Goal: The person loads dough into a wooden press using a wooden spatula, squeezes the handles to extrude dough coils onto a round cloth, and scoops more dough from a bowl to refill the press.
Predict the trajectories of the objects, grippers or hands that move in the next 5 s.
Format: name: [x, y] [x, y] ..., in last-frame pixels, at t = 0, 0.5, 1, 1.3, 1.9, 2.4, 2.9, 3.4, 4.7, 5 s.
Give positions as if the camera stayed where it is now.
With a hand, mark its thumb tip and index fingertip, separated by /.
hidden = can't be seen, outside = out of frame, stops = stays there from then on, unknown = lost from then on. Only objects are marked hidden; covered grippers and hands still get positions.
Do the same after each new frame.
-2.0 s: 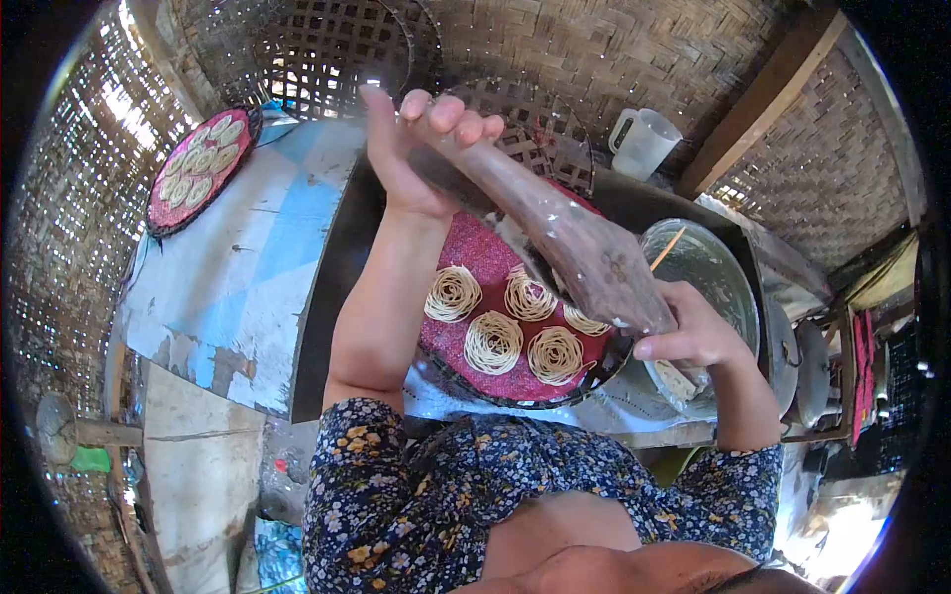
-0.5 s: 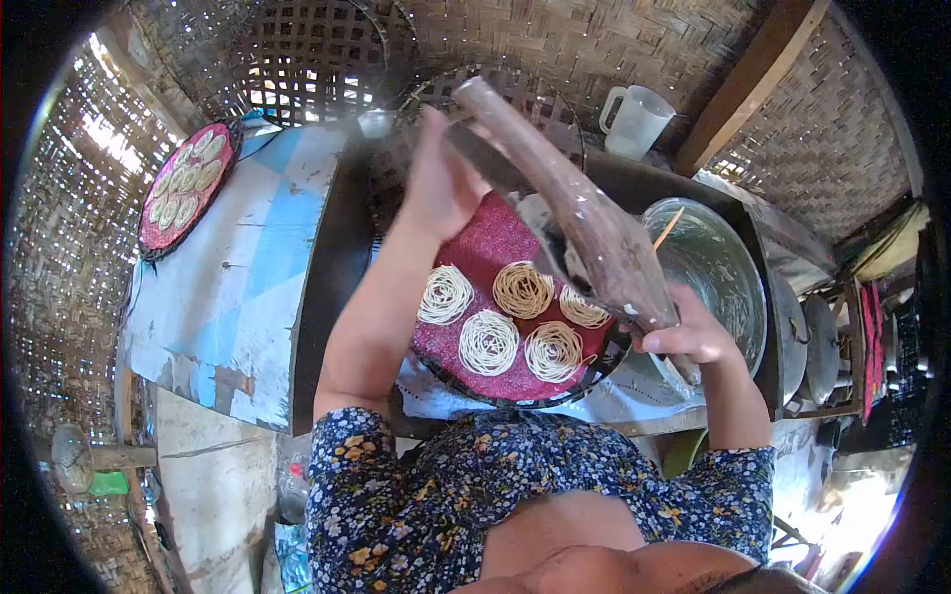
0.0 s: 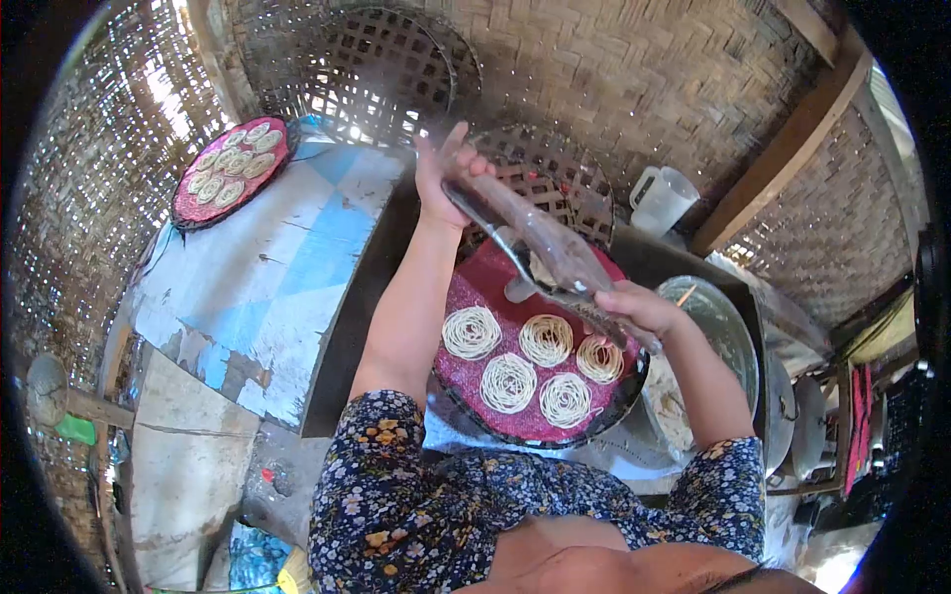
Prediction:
wooden press plunger with handles: [553, 249] [550, 243] [560, 241] [563, 271] [578, 267] [620, 253] [604, 253] [610, 236] [624, 271] [640, 265]
wooden press base with metal barrel: [523, 269] [519, 254] [530, 254] [528, 280] [553, 276] [592, 262] [581, 266] [586, 252] [603, 281] [617, 274]
left hand: [410, 139]/[463, 127] [373, 124]/[430, 104] [361, 113]/[419, 89] [375, 136]/[440, 115] [551, 259]/[551, 261] [527, 184]/[529, 188] [489, 136]/[542, 129] [472, 109]/[528, 97] [605, 263]/[604, 260] [605, 268]/[605, 271]
right hand: [599, 297]/[582, 312] [594, 307]/[584, 292] [604, 314]/[596, 269] [609, 341]/[597, 310] [619, 336]/[613, 306] [648, 317]/[628, 309] [639, 286]/[633, 315] [653, 285]/[648, 299] [662, 325]/[661, 338] [669, 320]/[677, 339]

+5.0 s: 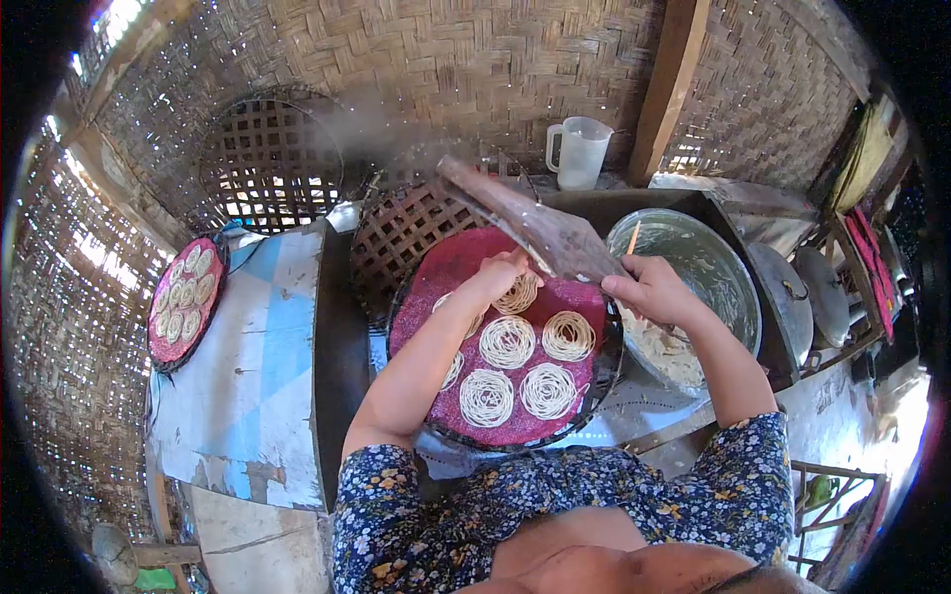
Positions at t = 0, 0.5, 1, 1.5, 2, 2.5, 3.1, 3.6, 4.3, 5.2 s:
wooden press plunger with handles: [554, 239] [603, 236] [777, 285] [819, 385] [824, 358] [811, 288] [692, 347] [664, 384] [658, 394] [681, 371]
wooden press base with metal barrel: [535, 258] [576, 250] [673, 328] [716, 374] [727, 349] [704, 327] [625, 371] [602, 388] [617, 354] [664, 322]
dark wooden spatula: hidden [745, 359] [745, 359] [745, 359] [745, 359] [745, 359] [706, 345] [700, 361] [743, 347] [813, 350]
left hand: [532, 252]/[538, 252] [543, 271]/[536, 213] [676, 295]/[668, 270] [691, 404]/[690, 389] [715, 361]/[713, 348] [712, 352]/[706, 318] [652, 367]/[627, 330] [627, 385]/[617, 353] [643, 366]/[628, 336] [679, 332]/[659, 306]
right hand: [605, 281]/[625, 293] [644, 287]/[646, 307] [752, 303]/[798, 245] [814, 384]/[829, 318] [825, 339]/[834, 305] [840, 279]/[847, 280] [722, 356]/[717, 348] [714, 366]/[716, 367] [764, 359]/[754, 352] [779, 349]/[779, 337]

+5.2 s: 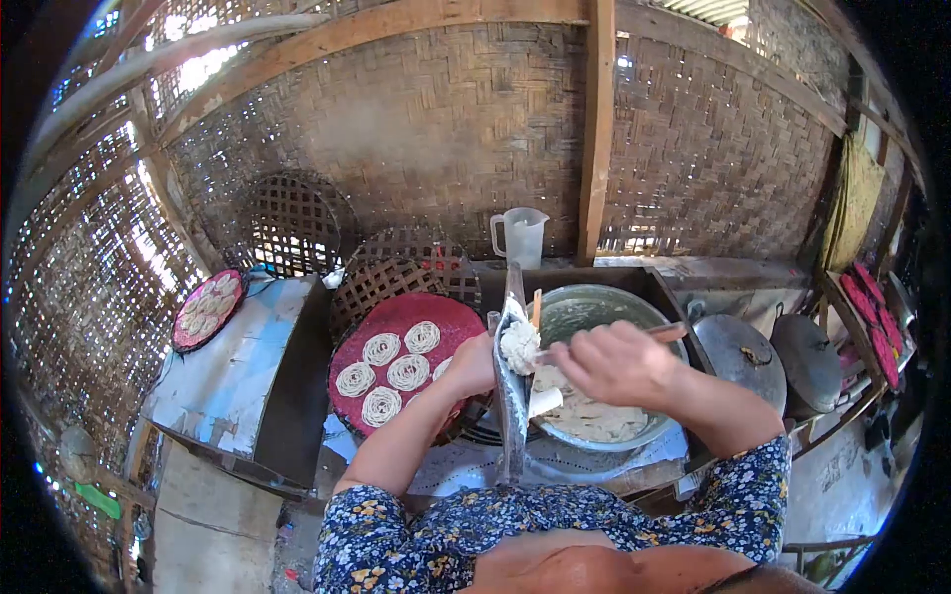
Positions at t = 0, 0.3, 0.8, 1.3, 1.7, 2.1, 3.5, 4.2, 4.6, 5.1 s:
wooden press plunger with handles: [535, 404] [530, 392] [540, 401] [546, 388] [549, 390] [518, 371] [492, 349] [494, 298] [485, 296] [465, 294]
wooden press base with metal barrel: [514, 356] [507, 342] [520, 353] [509, 327] [520, 329] [433, 309] [366, 315] [485, 401] [490, 407] [468, 407]
dark wooden spatula: [587, 349] [616, 299] [583, 341] [561, 334] [573, 318] [616, 338] [581, 397] [546, 364] [536, 370] [553, 360]
left hand: [523, 364]/[515, 345] [514, 355]/[508, 333] [528, 360]/[518, 344] [511, 325]/[519, 309] [518, 324]/[528, 320] [464, 329]/[465, 309] [413, 331]/[409, 297] [513, 359]/[506, 350] [513, 362]/[508, 369] [490, 357]/[487, 356]
right hand: [581, 362]/[566, 346] [646, 309]/[649, 289] [576, 362]/[570, 349] [589, 348]/[596, 336] [598, 340]/[609, 330] [633, 365]/[636, 356] [597, 411]/[605, 404] [561, 398]/[566, 402] [550, 402]/[554, 404] [572, 396]/[576, 394]

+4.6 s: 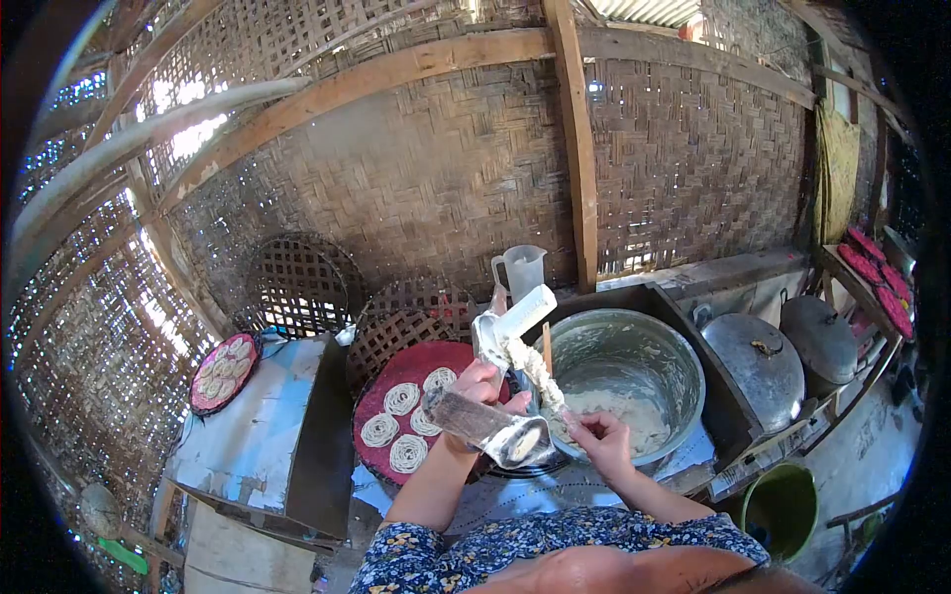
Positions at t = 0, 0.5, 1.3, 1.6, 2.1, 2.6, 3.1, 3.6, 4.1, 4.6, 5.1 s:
wooden press plunger with handles: [495, 336] [477, 337] [437, 468] [475, 412] [439, 398] [412, 458] [316, 539] [329, 521] [380, 463] [419, 400] [442, 422]
wooden press base with metal barrel: [513, 438] [493, 440] [317, 431] [370, 460] [421, 433] [387, 476] [351, 529] [366, 516] [341, 467] [406, 450] [425, 447]
dark wooden spatula: [553, 398] [567, 387] [600, 443] hidden hidden hidden hidden hidden hidden hidden hidden
round tray with red cloth: [425, 411] [425, 411] [425, 411] [425, 411] [425, 411] [425, 411] [440, 424] [447, 429] [438, 433] stops
left hand: [529, 394]/[525, 400] [507, 392]/[505, 391] [353, 455]/[337, 426] [403, 458]/[398, 414] [450, 455]/[432, 421] [431, 478]/[404, 448] [305, 513]/[321, 508] [360, 507]/[363, 493] [396, 487]/[375, 456] [313, 409]/[329, 328] [327, 390]/[347, 384]
right hand: [570, 427]/[575, 429] [591, 418]/[594, 415] [532, 412]/[448, 466] [514, 408]/[454, 404] [477, 465]/[445, 401] [451, 440]/[435, 377] [521, 393]/[521, 399] [532, 421]/[531, 430] [510, 476]/[493, 465] [534, 448]/[489, 466] [511, 444]/[504, 456]

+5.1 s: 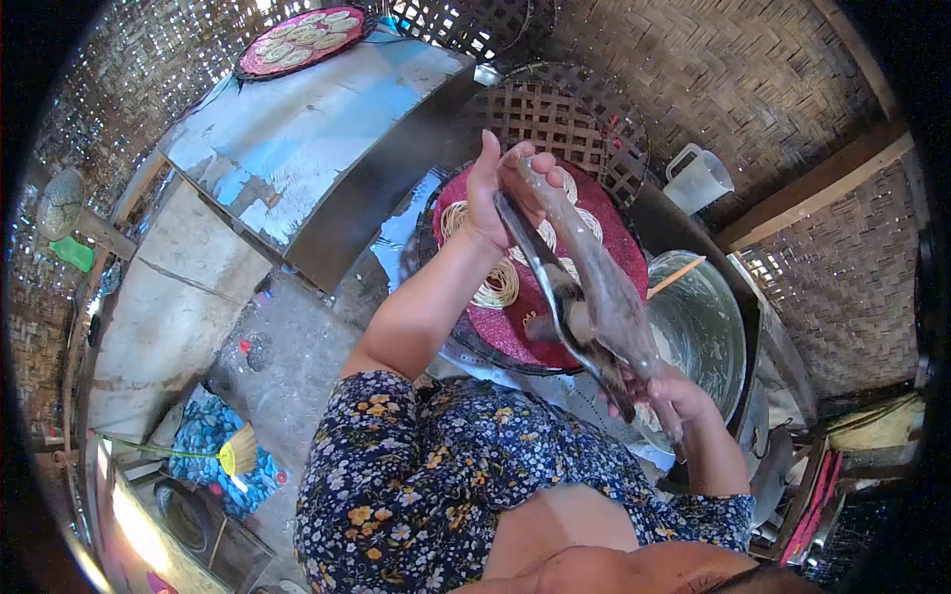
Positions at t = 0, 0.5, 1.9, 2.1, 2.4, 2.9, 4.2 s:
wooden press plunger with handles: [612, 304] [618, 309] [635, 337] [668, 323] [692, 322] [729, 310] [712, 304]
wooden press base with metal barrel: [565, 312] [571, 309] [598, 316] [634, 304] [658, 304] [686, 310] [685, 290]
left hand: [477, 135]/[522, 151] [457, 107]/[507, 143] [584, 304]/[583, 307] [576, 302]/[575, 300] [565, 305]/[583, 281] [655, 98]/[716, 128] [625, 86]/[693, 103]
right hand: [656, 394]/[607, 368] [658, 439]/[634, 395] [668, 442]/[657, 376] [686, 428]/[667, 371] [703, 428]/[679, 381] [737, 376]/[688, 375] [712, 399]/[699, 355]

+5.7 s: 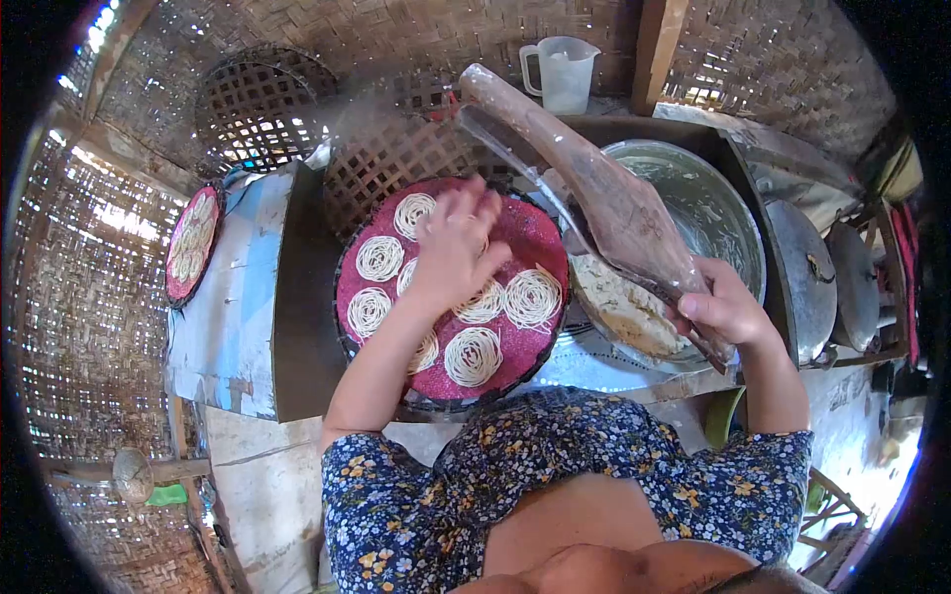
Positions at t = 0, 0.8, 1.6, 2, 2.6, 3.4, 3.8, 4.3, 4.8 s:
wooden press plunger with handles: [621, 220] [519, 195] [494, 173] [538, 207] [555, 199] [599, 166] [442, 292] [322, 469] [323, 467]
wooden press base with metal barrel: [584, 238] [498, 225] [453, 194] [491, 225] [513, 209] [561, 177] [390, 300] [358, 465] [359, 464]
left hand: [517, 250]/[504, 200] [381, 132]/[378, 107] [312, 115]/[305, 78] [356, 132]/[366, 98] [533, 191]/[539, 189] [505, 221]/[488, 172] [472, 297]/[450, 268] [316, 438]/[312, 406] [297, 434]/[321, 413]
right hand: [679, 303]/[665, 291] [592, 224]/[611, 254] [576, 216]/[579, 194] [616, 252]/[621, 240] [630, 251]/[634, 242] [659, 236]/[658, 251] [566, 332]/[550, 311] [564, 344]/[557, 338] [575, 333]/[560, 320]

